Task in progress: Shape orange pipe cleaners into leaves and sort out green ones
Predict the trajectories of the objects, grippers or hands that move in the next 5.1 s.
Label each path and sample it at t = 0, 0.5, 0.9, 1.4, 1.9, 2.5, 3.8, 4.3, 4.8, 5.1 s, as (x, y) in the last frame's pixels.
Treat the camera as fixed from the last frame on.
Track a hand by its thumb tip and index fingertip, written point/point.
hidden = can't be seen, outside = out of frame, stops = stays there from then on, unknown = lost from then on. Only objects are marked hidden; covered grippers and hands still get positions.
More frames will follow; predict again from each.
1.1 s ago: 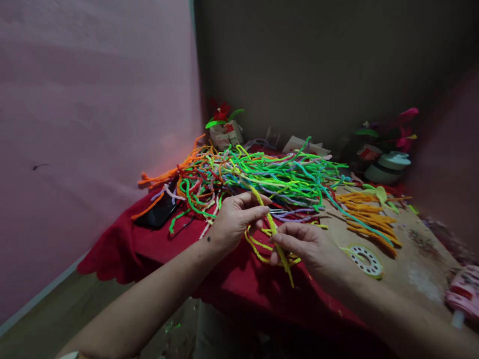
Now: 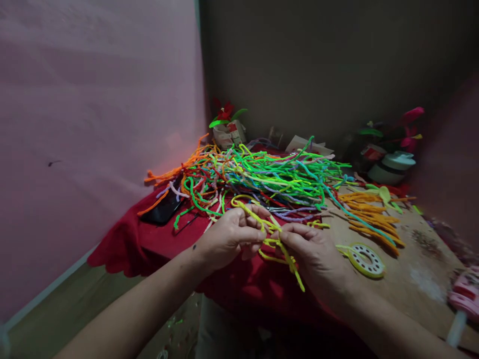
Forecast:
twisted yellow pipe cleaner: (280, 242) (272, 238) (268, 229) (285, 222) (286, 227) (287, 224) (288, 225) hidden hidden hidden
left hand: (268, 237)/(270, 217) (268, 228)/(264, 210) (268, 224)/(260, 205) (280, 243)/(272, 236) (272, 242)/(274, 250) (280, 240)/(281, 247) (279, 254)/(273, 269) unknown
right hand: (277, 234)/(275, 243) (274, 244)/(277, 240) (270, 250)/(271, 249) (276, 235)/(278, 237) (282, 228)/(283, 235) (285, 230)/(286, 228) (282, 236)/(279, 241) (302, 229)/(303, 235) (299, 192)/(289, 192) (300, 194)/(292, 192)

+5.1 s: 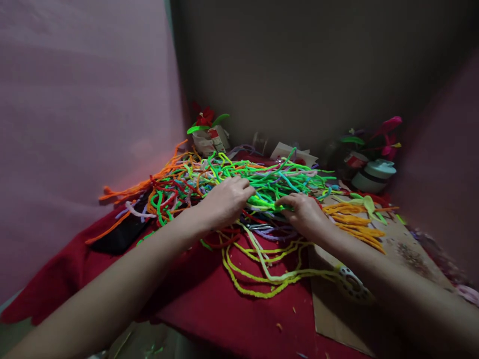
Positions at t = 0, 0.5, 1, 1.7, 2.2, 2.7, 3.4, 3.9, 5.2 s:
pale yellow pipe cleaner: hidden hidden hidden hidden hidden (270, 174) (388, 82) (256, 236) (281, 274)
left hand: (246, 198)/(249, 199) (250, 205)/(253, 198) (248, 206)/(247, 206) (248, 206)/(251, 203) (245, 211)/(260, 189) (247, 211)/(260, 189) (246, 211)/(260, 188) (230, 215)/(244, 196) (259, 271)/(264, 250)
right hand: (284, 209)/(275, 207) (284, 211)/(277, 213) (282, 199)/(275, 198) (271, 196)/(260, 188) (272, 207)/(258, 197) (283, 169)/(283, 170) (474, 18)/(455, 18) (303, 238)/(298, 235) (299, 281)/(303, 273)

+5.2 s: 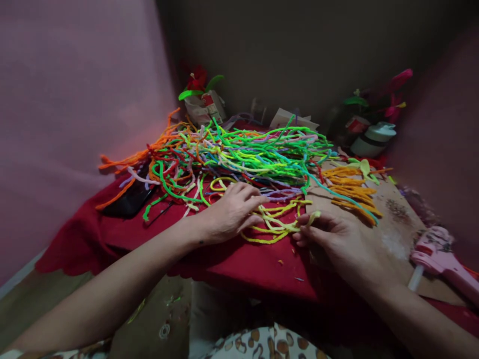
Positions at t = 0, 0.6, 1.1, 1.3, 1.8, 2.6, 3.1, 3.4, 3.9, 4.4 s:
bunch of pale yellow pipe cleaners: (271, 227) (272, 230) (271, 220) (272, 219) (273, 206) (265, 195) (252, 175) (251, 177) (252, 167) (250, 168)
pale yellow pipe cleaner: (281, 223) (283, 214) (280, 213) (279, 213) hidden hidden hidden hidden hidden hidden
left hand: (262, 222)/(265, 207) (262, 234)/(267, 220) (260, 219)/(255, 219) (259, 214)/(255, 215) (257, 206)/(265, 200) (223, 192)/(228, 196) (215, 162)/(211, 172) (215, 163)/(208, 171) (228, 155)/(223, 160) (223, 151)/(217, 157)
right hand: (297, 226)/(301, 221) (317, 215)/(315, 212) (278, 250)/(262, 242) (280, 259)/(263, 248) (282, 211)/(270, 207) (305, 205)/(307, 216) (294, 191)/(292, 200) (288, 189)/(286, 197) (280, 186)/(279, 188) (285, 186)/(282, 193)

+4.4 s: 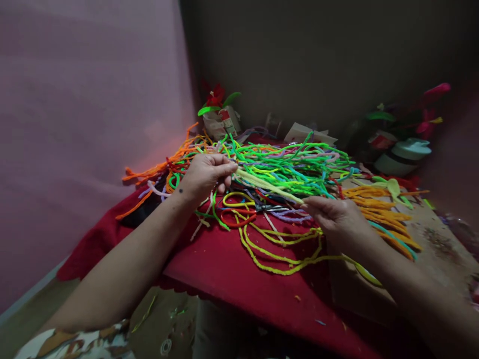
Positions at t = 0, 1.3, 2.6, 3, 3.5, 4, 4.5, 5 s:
bunch of pale yellow pipe cleaners: (266, 185) (276, 206) (183, 109) (208, 114) (225, 133) (230, 160) (229, 150) (239, 161)
pile of mostly green pipe cleaners: (280, 167) (280, 167) (280, 167) (273, 165) (271, 161) (267, 160) (267, 171) (270, 172)
left hand: (239, 168)/(233, 174) (273, 213)/(269, 192) (189, 122)/(195, 132) (216, 127)/(215, 136) (231, 145)/(229, 151) (238, 159)/(241, 163) (240, 151)/(244, 157) (248, 162)/(251, 160)
right hand: (304, 207)/(300, 213) (296, 214)/(293, 221) (294, 194)/(292, 196) (281, 184)/(277, 177) (270, 182)/(256, 171) (284, 175)/(271, 174) (280, 175)/(273, 173) (286, 190)/(265, 179)

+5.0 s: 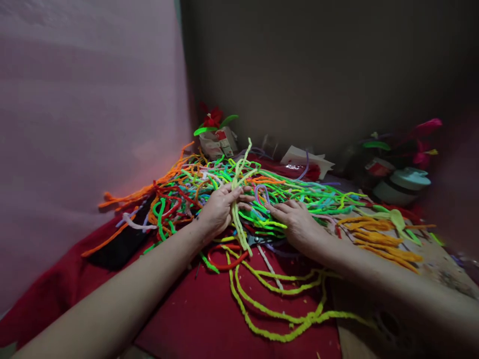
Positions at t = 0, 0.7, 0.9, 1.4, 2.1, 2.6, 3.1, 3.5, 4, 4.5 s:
bunch of pale yellow pipe cleaners: (235, 189) (240, 193) (250, 197) (248, 197) (241, 201) (245, 200) (243, 193) (236, 190) (261, 208) (265, 222)
left hand: (244, 190)/(248, 189) (252, 195)/(254, 200) (259, 202)/(260, 206) (258, 204)/(258, 206) (256, 208)/(253, 208) (254, 208)/(252, 213) (252, 198)/(257, 197) (247, 190)/(253, 192) (256, 214)/(269, 208) (251, 224)/(270, 210)
right hand: (285, 221)/(263, 207) (290, 224)/(264, 206) (292, 226)/(265, 207) (289, 225)/(264, 206) (288, 224)/(265, 206) (285, 223)/(265, 207) (288, 230)/(265, 208) (290, 229)/(268, 210) (293, 218)/(270, 210) (276, 177)/(273, 179)

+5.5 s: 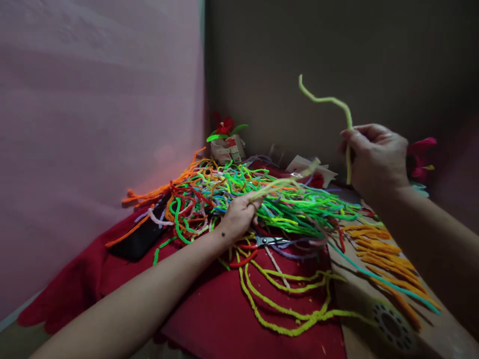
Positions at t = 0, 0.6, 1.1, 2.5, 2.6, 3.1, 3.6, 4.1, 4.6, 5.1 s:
bunch of pale yellow pipe cleaners: (260, 193) (241, 188) (219, 174) (249, 192) (249, 190) (243, 185) (237, 183) (241, 186) (243, 184) (235, 178)
pale yellow pipe cleaner: (344, 108) (253, 210) hidden hidden hidden hidden hidden hidden hidden hidden
left hand: (261, 200)/(267, 197) (252, 189)/(258, 192) (234, 172)/(234, 181) (260, 198)/(259, 208) (259, 198)/(258, 209) (252, 191)/(253, 210) (250, 190)/(252, 190) (253, 193)/(256, 194) (253, 193)/(256, 195) (247, 185)/(252, 181)
right hand: (350, 132)/(344, 134) (250, 215)/(253, 222) (267, 200)/(264, 207) (279, 225)/(263, 213) (282, 203)/(269, 201) (277, 200)/(275, 202) (272, 205)/(272, 208) (277, 203)/(274, 203) (278, 204)/(274, 205) (271, 208)/(271, 212)

